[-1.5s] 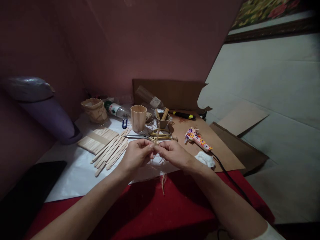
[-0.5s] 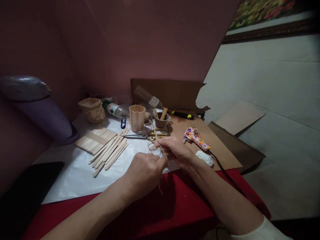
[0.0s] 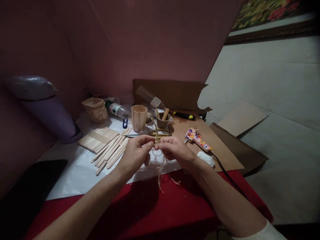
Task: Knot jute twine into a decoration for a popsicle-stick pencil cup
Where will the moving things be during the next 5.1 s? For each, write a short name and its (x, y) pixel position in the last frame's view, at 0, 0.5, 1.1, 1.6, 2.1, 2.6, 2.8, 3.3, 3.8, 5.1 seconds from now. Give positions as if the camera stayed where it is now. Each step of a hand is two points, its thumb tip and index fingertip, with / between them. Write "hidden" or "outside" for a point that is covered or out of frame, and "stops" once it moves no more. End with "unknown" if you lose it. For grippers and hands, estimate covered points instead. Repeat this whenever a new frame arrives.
left hand: (156, 141)/(156, 142) (159, 144)/(156, 150) (160, 144)/(154, 150) (158, 143)/(154, 149) (158, 143)/(157, 147) (162, 144)/(159, 146) (162, 145)/(158, 148) (159, 144)/(155, 149) (153, 143)/(151, 148) (160, 143)/(156, 150)

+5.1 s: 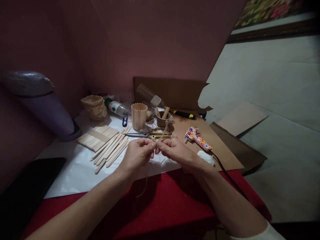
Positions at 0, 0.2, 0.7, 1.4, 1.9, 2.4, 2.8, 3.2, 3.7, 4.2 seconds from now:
left hand: (160, 141)/(155, 149) (160, 142)/(156, 148) (159, 144)/(159, 147) (163, 155)/(162, 159) (156, 146)/(156, 145) (163, 144)/(162, 150) (156, 138)/(153, 147) (156, 138)/(154, 147) (160, 143)/(157, 147) (159, 142)/(155, 147)
right hand: (155, 140)/(159, 154) (158, 141)/(161, 153) (159, 147)/(162, 154) (158, 140)/(162, 148) (156, 145)/(162, 151) (157, 151)/(161, 155) (158, 147)/(161, 153) (157, 147)/(164, 153) (159, 147)/(163, 152) (157, 151)/(165, 155)

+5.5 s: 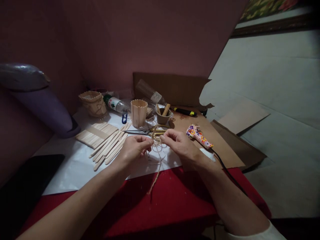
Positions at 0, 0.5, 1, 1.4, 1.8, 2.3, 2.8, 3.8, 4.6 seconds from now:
left hand: (155, 142)/(151, 146) (152, 139)/(151, 143) (153, 138)/(149, 141) (161, 142)/(154, 148) (156, 139)/(151, 144) (149, 136)/(143, 138) (157, 141)/(152, 147) (160, 141)/(157, 146) (159, 157)/(162, 159)
right hand: (161, 137)/(166, 144) (153, 155)/(155, 159) (170, 126)/(170, 134) (156, 138)/(162, 149) (159, 140)/(160, 143) (190, 128)/(185, 126) (154, 137)/(153, 148) (159, 143)/(164, 151) (161, 138)/(170, 142)

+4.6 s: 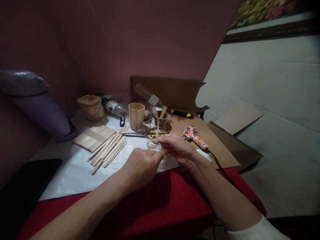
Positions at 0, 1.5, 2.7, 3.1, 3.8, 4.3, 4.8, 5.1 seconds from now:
jute twine strand: (157, 141) (156, 145) (155, 146) (150, 144) (154, 144) stops
left hand: (156, 159)/(159, 161) (156, 143)/(154, 149) (155, 143)/(149, 149) (148, 142)/(145, 147) (147, 138)/(143, 142) (151, 139)/(145, 147) (156, 142)/(151, 150) (155, 142)/(153, 149)
right hand: (157, 140)/(167, 144) (155, 144)/(157, 151) (158, 139)/(159, 144) (149, 158)/(153, 163) (169, 127)/(175, 125) (167, 129)/(165, 130) (151, 141)/(156, 152) (153, 145)/(155, 155)

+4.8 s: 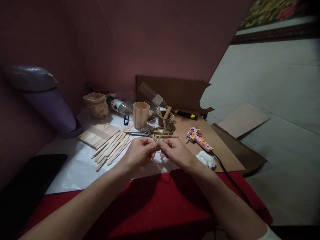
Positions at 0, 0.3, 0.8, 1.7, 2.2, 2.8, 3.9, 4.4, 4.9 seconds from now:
left hand: (161, 141)/(155, 149) (159, 141)/(157, 148) (162, 153)/(165, 155) (156, 138)/(153, 139) unknown
right hand: (156, 141)/(160, 152) (157, 144)/(159, 154) (160, 140)/(162, 145) (166, 135)/(171, 140) (171, 131)/(177, 135) (170, 131)/(175, 135) (169, 130)/(172, 135) stops

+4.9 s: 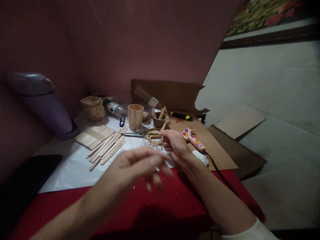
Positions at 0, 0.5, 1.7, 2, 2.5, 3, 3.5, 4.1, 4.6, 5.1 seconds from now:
left hand: (141, 181)/(144, 179) (155, 143)/(153, 147) (154, 147)/(154, 154) (157, 148)/(157, 156) (157, 151)/(148, 154) (157, 152)/(155, 159) (159, 152)/(154, 156) (159, 154)/(150, 158) (158, 152)/(155, 159) (154, 147)/(154, 146)
right hand: (161, 132)/(164, 136) (165, 127)/(165, 132) (163, 130)/(164, 134) (163, 129)/(164, 134) (163, 129)/(163, 134) (164, 128)/(164, 133) (164, 128)/(165, 133) stops

